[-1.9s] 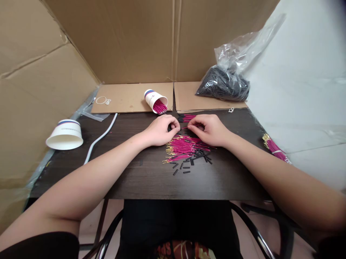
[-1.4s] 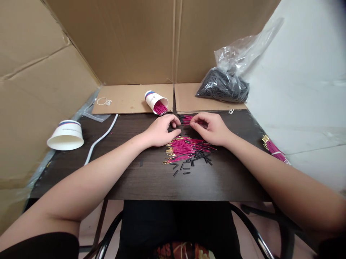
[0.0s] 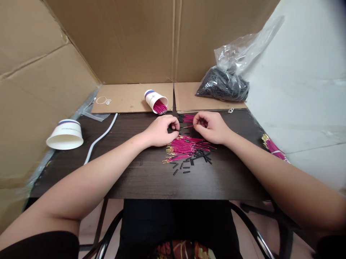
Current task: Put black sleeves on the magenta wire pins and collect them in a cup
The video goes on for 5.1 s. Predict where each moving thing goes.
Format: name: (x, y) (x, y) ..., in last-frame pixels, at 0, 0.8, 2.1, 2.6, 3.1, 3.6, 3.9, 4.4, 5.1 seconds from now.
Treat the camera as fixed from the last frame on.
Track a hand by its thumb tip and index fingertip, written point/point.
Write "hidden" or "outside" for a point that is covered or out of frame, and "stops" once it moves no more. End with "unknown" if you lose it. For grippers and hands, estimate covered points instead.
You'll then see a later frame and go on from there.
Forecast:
magenta wire with gold pin: (190, 127) (191, 130) (188, 129) (187, 129) (187, 129) (188, 129) (187, 129) (188, 129) (190, 119)
short black sleeve: (180, 129) (181, 133) (181, 132) (182, 131) (182, 131) (182, 130) (183, 130) (183, 130) (182, 119)
left hand: (176, 133)/(176, 132) (179, 134)/(178, 134) (177, 133)/(178, 134) (179, 132)/(179, 134) (179, 132)/(179, 134) (180, 131)/(179, 133) (180, 131)/(179, 133) (181, 131)/(179, 133) (174, 125)/(177, 126)
right hand: (197, 128)/(196, 128) (197, 130)/(196, 131) (192, 131)/(192, 131) (192, 131)/(191, 131) (191, 130)/(191, 132) (191, 130)/(190, 132) (190, 130)/(190, 132) (191, 130)/(190, 132) (193, 116)/(193, 118)

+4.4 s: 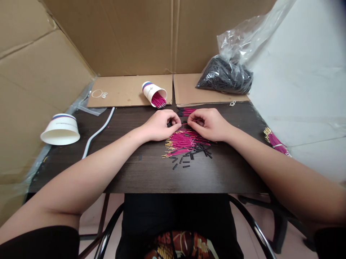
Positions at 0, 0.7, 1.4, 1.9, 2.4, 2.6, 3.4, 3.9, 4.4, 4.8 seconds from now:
magenta wire with gold pin: (187, 123) (189, 113) hidden hidden hidden hidden hidden hidden hidden hidden
short black sleeve: (182, 124) (181, 113) hidden hidden hidden hidden hidden hidden hidden hidden
magenta wire with gold pin: hidden hidden hidden hidden hidden (186, 130) (189, 120) stops
left hand: (180, 126)/(179, 127) (173, 119)/(176, 120) (180, 123)/(179, 125) (179, 124)/(177, 126) (179, 121)/(179, 123) (179, 122)/(183, 121) (178, 118)/(179, 120) (178, 118)/(180, 121) (180, 119)/(181, 122) (180, 120)/(182, 122)
right hand: (190, 125)/(190, 126) (192, 109)/(192, 111) (196, 128)/(197, 128) (191, 132)/(193, 135) (189, 132)/(189, 135) (189, 132)/(190, 136) (195, 120)/(192, 119) (195, 121)/(191, 120) (193, 122)/(190, 123) (192, 123)/(190, 124)

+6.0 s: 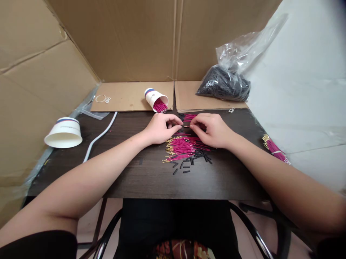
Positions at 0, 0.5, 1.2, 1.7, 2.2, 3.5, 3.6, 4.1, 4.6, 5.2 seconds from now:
magenta wire with gold pin: (189, 127) (186, 137) hidden hidden hidden hidden hidden hidden hidden hidden
magenta wire with gold pin: hidden hidden hidden (183, 145) (193, 125) (191, 126) (191, 126) (191, 126) (191, 125) (192, 121)
left hand: (181, 127)/(182, 126) (180, 124)/(180, 125) (179, 126)/(179, 127) (180, 125)/(179, 126) (180, 124)/(179, 123) (182, 126)/(181, 126) (182, 126)/(181, 126) (182, 126)/(181, 126) (182, 126)/(182, 125) (181, 128)/(179, 119)
right hand: (192, 127)/(191, 130) (188, 140)/(189, 140) (183, 150)/(185, 151) (186, 147)/(188, 149) (200, 128)/(200, 130) (197, 129)/(197, 130) (196, 129)/(196, 130) (195, 128)/(195, 129) (195, 128)/(195, 129) (196, 123)/(197, 125)

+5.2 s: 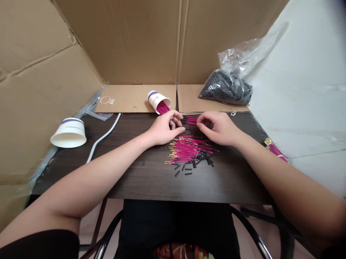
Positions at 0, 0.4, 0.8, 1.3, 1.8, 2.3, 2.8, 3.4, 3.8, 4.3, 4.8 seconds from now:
magenta wire with gold pin: hidden hidden hidden hidden (190, 139) (195, 133) (193, 133) stops
left hand: (184, 130)/(182, 121) (183, 131)/(180, 129) (184, 134)/(181, 134) (183, 134)/(182, 136) (183, 134)/(181, 135) (183, 134)/(182, 135) (183, 134)/(182, 135) (185, 131)/(184, 133) stops
right hand: (199, 125)/(199, 127) (198, 118)/(199, 118) (199, 131)/(202, 132) (190, 140)/(191, 143) (193, 139)/(194, 142) (200, 131)/(196, 133) (198, 131)/(196, 134) (197, 130)/(194, 132) stops

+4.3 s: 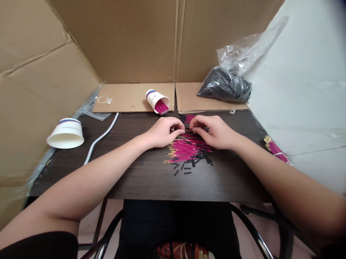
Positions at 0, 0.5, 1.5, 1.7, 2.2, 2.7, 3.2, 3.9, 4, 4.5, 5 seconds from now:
magenta wire with gold pin: (191, 129) (191, 130) (192, 119) hidden hidden hidden hidden hidden hidden hidden hidden
short black sleeve: (186, 130) (186, 130) (183, 119) hidden hidden hidden hidden hidden hidden hidden hidden
magenta wire with gold pin: hidden hidden hidden hidden hidden (186, 140) (188, 135) (192, 130) stops
left hand: (184, 131)/(183, 133) (185, 131)/(183, 132) (181, 132)/(180, 124) (180, 133)/(180, 130) (184, 131)/(189, 132) (183, 131)/(183, 132) (181, 126)/(180, 128) (182, 126)/(181, 129) (183, 127)/(182, 129) stops
right hand: (195, 129)/(192, 130) (194, 130)/(191, 130) (195, 117)/(198, 112) (199, 120)/(201, 118) (192, 138)/(191, 139) (187, 143)/(187, 144) (194, 137)/(195, 139) (198, 132)/(198, 135) (198, 132)/(198, 135) (195, 133)/(194, 135) (195, 132)/(196, 133)

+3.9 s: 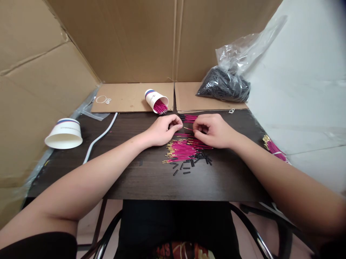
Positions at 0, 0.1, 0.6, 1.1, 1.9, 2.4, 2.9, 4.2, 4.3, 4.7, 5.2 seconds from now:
magenta wire with gold pin: (191, 130) (191, 130) (190, 130) (190, 129) (191, 136) (203, 145) hidden hidden hidden hidden hidden
magenta wire with gold pin: hidden hidden hidden hidden hidden hidden hidden (191, 143) (191, 144) (196, 134) (192, 131)
right hand: (197, 132)/(197, 135) (197, 132)/(197, 135) (194, 132)/(193, 135) (194, 132)/(194, 133) (197, 138)/(198, 138) (211, 145)/(215, 148) (203, 147)/(205, 148) (196, 145)/(197, 148) (197, 146)/(197, 149) (197, 136)/(198, 137) (192, 131)/(194, 129)

